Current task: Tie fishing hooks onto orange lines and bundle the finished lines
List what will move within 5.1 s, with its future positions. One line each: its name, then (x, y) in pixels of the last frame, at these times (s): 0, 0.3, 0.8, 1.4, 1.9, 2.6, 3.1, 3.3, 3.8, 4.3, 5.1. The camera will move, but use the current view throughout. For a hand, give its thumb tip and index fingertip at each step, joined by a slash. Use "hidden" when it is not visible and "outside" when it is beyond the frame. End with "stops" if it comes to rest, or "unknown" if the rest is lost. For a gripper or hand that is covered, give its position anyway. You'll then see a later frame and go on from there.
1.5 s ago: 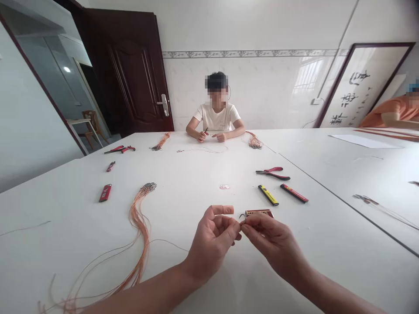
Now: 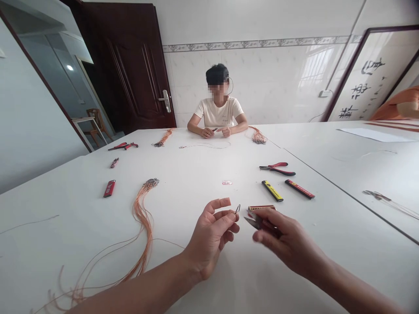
fishing hook with orange line: (238, 210) (242, 212) (245, 217) (250, 221) (248, 224) (242, 223) (244, 221) (244, 219) (240, 218) (240, 219) (243, 216)
pink thread snips: (262, 227) (259, 229) (260, 229) (268, 228) (260, 228) (252, 229) (253, 231) (251, 229) (247, 228) (248, 228) (260, 222)
left hand: (233, 214)/(230, 203) (237, 217)/(233, 205) (240, 222)/(236, 208) (248, 227)/(242, 215) (248, 231)/(243, 218) (239, 228)/(234, 213) (243, 225)/(236, 210) (241, 225)/(235, 211) (237, 223)/(226, 205) (237, 223)/(226, 203) (240, 219)/(228, 203)
right hand: (253, 230)/(249, 221) (252, 235)/(244, 222) (251, 234)/(244, 228) (252, 229)/(256, 237) (251, 233)/(264, 242) (249, 239)/(240, 221) (250, 241)/(241, 227) (248, 239)/(239, 231) (247, 238)/(243, 243) (247, 236)/(247, 247) (253, 232)/(249, 237)

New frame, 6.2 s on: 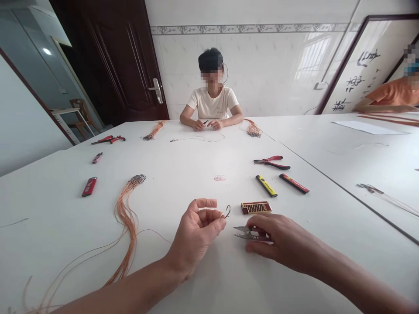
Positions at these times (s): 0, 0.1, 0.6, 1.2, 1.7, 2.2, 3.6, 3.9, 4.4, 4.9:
fishing hook with orange line: (228, 211) (227, 211) (226, 210) (232, 214) (233, 215) (234, 216) (231, 217) (233, 221) (234, 223) (284, 184)
pink thread snips: (255, 234) (254, 238) (245, 251) stops
dark red and gold lighter: (256, 208) (256, 208) (257, 208) (254, 232) (251, 233) (250, 235) (249, 215) stops
left hand: (223, 218)/(216, 205) (222, 217)/(214, 204) (222, 217)/(213, 204) (227, 222)/(216, 207) (228, 223)/(216, 207) (229, 223)/(219, 208) (229, 225)/(224, 216) (231, 230)/(224, 218) (231, 231)/(227, 219) (221, 226)/(226, 221)
right hand: (252, 243)/(255, 241) (253, 246)/(255, 240) (252, 210)/(245, 207) (246, 208)/(253, 244) (245, 214)/(253, 246) (245, 218)/(251, 248) (237, 228)/(235, 236) (235, 230)/(232, 234) (240, 224)/(238, 229) (294, 185)/(291, 189)

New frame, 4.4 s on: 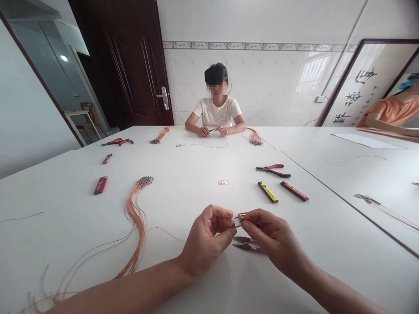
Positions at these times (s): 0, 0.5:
fishing hook with orange line: (239, 222) (285, 188)
left hand: (236, 229)/(232, 218) (226, 225)/(231, 220)
right hand: (244, 223)/(242, 229) (294, 190)/(291, 193)

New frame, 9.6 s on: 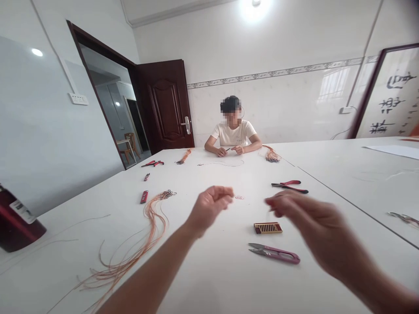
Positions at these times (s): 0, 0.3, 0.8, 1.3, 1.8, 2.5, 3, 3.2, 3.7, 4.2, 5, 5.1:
fishing hook with orange line: (234, 197) (249, 210) (241, 214) (248, 220) (247, 219) (248, 220) (250, 221) (249, 222) (249, 224) (242, 219) stops
left hand: (226, 197)/(227, 192) (248, 213)/(243, 201) (236, 215)/(233, 206) (242, 225)/(239, 215) (242, 223)/(237, 214) (245, 226)/(240, 219) (247, 225)/(241, 215) (247, 226)/(239, 213) (246, 229)/(237, 210) (239, 223)/(232, 207) stops

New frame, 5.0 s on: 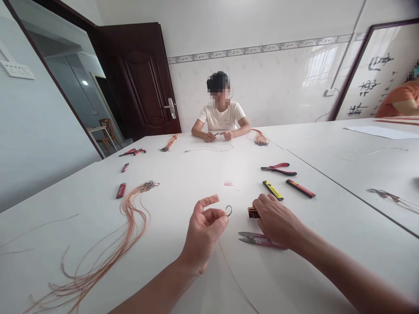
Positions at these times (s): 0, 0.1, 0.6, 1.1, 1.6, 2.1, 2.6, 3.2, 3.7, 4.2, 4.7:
fishing hook with orange line: (228, 211) (229, 211) (235, 216) (235, 218) (227, 209) (230, 211) (234, 214) (235, 214) (236, 214) (238, 218) (237, 218)
dark red and gold lighter: (260, 212) (258, 208) (253, 223) (250, 225) (249, 228) (248, 226) (247, 231) (249, 230) (252, 212) (252, 207) (252, 207)
left hand: (228, 216)/(218, 200) (228, 216)/(219, 200) (234, 220)/(224, 204) (235, 223)/(227, 206) (224, 213)/(215, 200) (226, 215)/(217, 201) (230, 218)/(221, 203) (231, 218)/(222, 202) (232, 220)/(223, 204) (235, 222)/(228, 207) (235, 224)/(228, 208)
right hand: (265, 216)/(260, 219) (261, 214)/(257, 217) (238, 222)/(242, 231) (239, 227)/(247, 236) (244, 209)/(238, 230) (243, 208)/(242, 234) (240, 214)/(245, 241) (244, 214)/(244, 241) (244, 213)/(248, 215) (240, 222)/(239, 232) (242, 221)/(238, 223)

